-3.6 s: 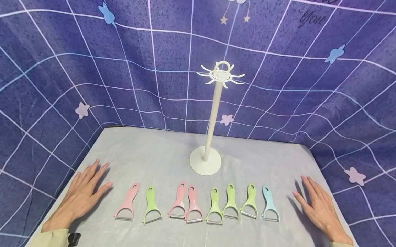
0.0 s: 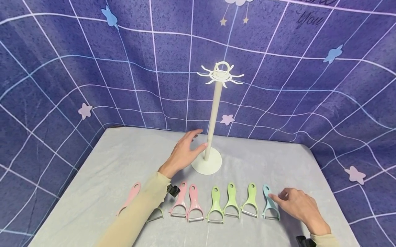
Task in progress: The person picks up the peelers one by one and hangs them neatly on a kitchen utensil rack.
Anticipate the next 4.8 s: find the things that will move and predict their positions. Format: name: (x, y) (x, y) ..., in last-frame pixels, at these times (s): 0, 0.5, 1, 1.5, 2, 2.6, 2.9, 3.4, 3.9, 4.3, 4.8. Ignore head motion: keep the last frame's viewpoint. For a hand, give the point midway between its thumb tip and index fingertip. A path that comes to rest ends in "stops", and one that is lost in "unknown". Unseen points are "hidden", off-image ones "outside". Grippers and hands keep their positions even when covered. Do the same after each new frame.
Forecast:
light blue peeler: (270, 202) (270, 202) (270, 199) (270, 199) (270, 197) (271, 188) (270, 181) (265, 167) (257, 150) (249, 137) (242, 123)
left hand: (200, 136) (205, 134) (209, 136) (210, 138) stops
right hand: (270, 197) (268, 202) (265, 202) (265, 204) (266, 201) (266, 191) (265, 185) (259, 170) (252, 156) (245, 143) (238, 128)

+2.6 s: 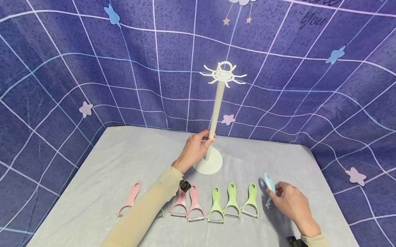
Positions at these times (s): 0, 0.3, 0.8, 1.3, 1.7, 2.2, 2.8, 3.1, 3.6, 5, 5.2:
light blue peeler: (272, 188) (271, 181) (266, 167) (258, 151) (251, 137) (244, 123) (233, 106) (229, 102) stops
right hand: (267, 191) (266, 186) (260, 170) (253, 156) (246, 143) (240, 128) (229, 112) (225, 108) stops

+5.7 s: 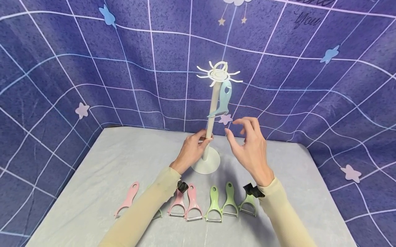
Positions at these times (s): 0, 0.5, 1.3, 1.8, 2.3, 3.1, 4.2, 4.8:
right hand: (226, 126) (235, 140) (245, 171) (249, 182) (249, 189) (245, 194) (243, 199) (244, 201)

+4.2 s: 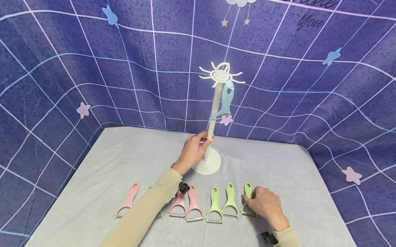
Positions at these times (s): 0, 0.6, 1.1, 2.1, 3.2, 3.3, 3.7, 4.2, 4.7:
green peeler: (249, 196) (249, 197) (250, 193) (251, 189) (250, 183) (249, 181) (248, 176) (246, 169) (245, 160)
right hand: (244, 200) (245, 202) (246, 199) (247, 195) (244, 186) (244, 185) (241, 179) (239, 172) (239, 163)

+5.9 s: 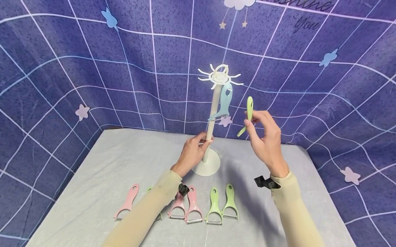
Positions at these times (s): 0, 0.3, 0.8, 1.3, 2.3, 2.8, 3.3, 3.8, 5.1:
green peeler: (249, 115) (247, 107) (243, 99) (238, 99) (237, 101) (234, 101) stops
right hand: (242, 118) (239, 109) (236, 101) (231, 101) (230, 105) (235, 115) (235, 134) (231, 148) (229, 185)

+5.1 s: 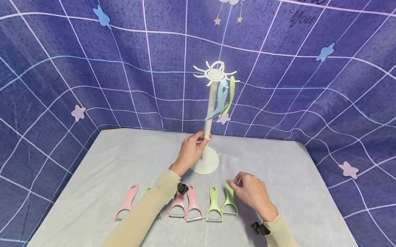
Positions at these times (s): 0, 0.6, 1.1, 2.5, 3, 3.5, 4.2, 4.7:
green peeler: (230, 199) (230, 199) (229, 196) (229, 197) (233, 195) (236, 192) (238, 188) (238, 186)
right hand: (227, 183) (226, 195) (224, 200) (226, 202) (229, 199) (232, 196) (233, 193) (232, 186)

